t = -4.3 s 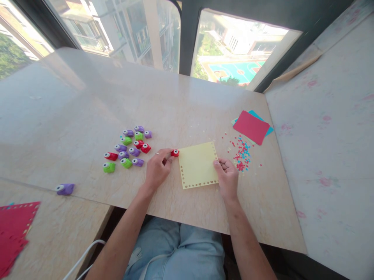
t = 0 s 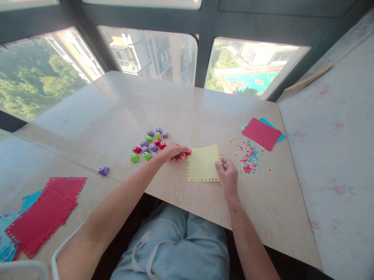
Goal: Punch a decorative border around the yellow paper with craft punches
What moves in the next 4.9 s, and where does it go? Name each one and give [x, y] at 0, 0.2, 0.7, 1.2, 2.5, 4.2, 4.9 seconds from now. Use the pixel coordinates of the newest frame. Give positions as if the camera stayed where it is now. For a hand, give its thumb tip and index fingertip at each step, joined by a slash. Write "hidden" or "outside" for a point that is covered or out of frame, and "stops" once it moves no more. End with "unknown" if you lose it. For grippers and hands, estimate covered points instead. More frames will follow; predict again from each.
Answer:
yellow paper sheet: [204, 163] [204, 163] [204, 163] [204, 163] [207, 161] hidden [211, 167]
red craft punch: [188, 152] [188, 153] [188, 153] [187, 152] [187, 152] [265, 198] [285, 212]
left hand: [191, 151]/[184, 156] [192, 151]/[185, 155] [192, 151]/[184, 154] [193, 151]/[184, 154] [190, 150]/[181, 152] [263, 205]/[260, 198] [283, 215]/[278, 208]

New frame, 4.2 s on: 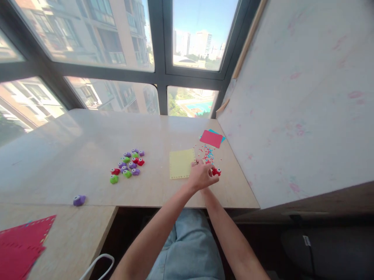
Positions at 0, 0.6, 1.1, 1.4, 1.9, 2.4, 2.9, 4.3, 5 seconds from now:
red craft punch: [216, 172] [234, 182] stops
purple craft punch: [136, 172] [136, 172] [136, 172] [136, 172] [140, 174] [156, 176] [164, 171] [165, 168] [164, 168]
left hand: [216, 176]/[214, 174] [233, 183]/[231, 182] [205, 177]/[207, 175] [150, 174]/[148, 169] [144, 172]/[140, 170] [158, 176]/[158, 170] [164, 173]/[166, 168] [162, 170]/[165, 166] [163, 170]/[166, 165]

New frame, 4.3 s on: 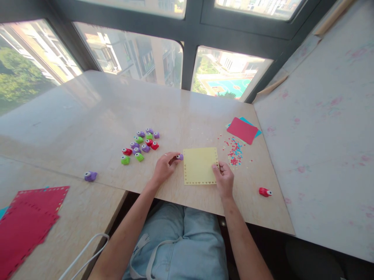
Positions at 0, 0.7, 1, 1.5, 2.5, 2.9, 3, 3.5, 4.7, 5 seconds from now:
right hand: [214, 165]/[213, 164] [212, 166]/[211, 164] [212, 165]/[212, 164] [211, 165]/[211, 163] [211, 164]/[210, 163] [211, 164]/[210, 163] [211, 164]/[209, 163] [210, 164]/[209, 163] [208, 163]/[205, 164] [208, 163]/[206, 164]

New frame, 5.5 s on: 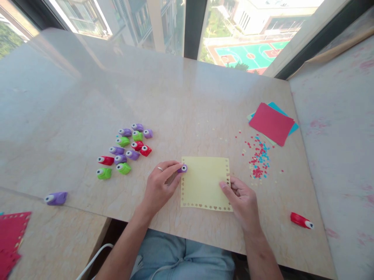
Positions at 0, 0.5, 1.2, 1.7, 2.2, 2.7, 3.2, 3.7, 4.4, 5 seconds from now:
left hand: [181, 173]/[184, 165] [181, 173]/[184, 165] [177, 164]/[161, 175] [186, 166]/[172, 176] [187, 168]/[171, 175] [187, 167]/[175, 175] [187, 167]/[177, 174] [189, 168]/[178, 176] [188, 169]/[179, 177] [186, 163]/[178, 175]

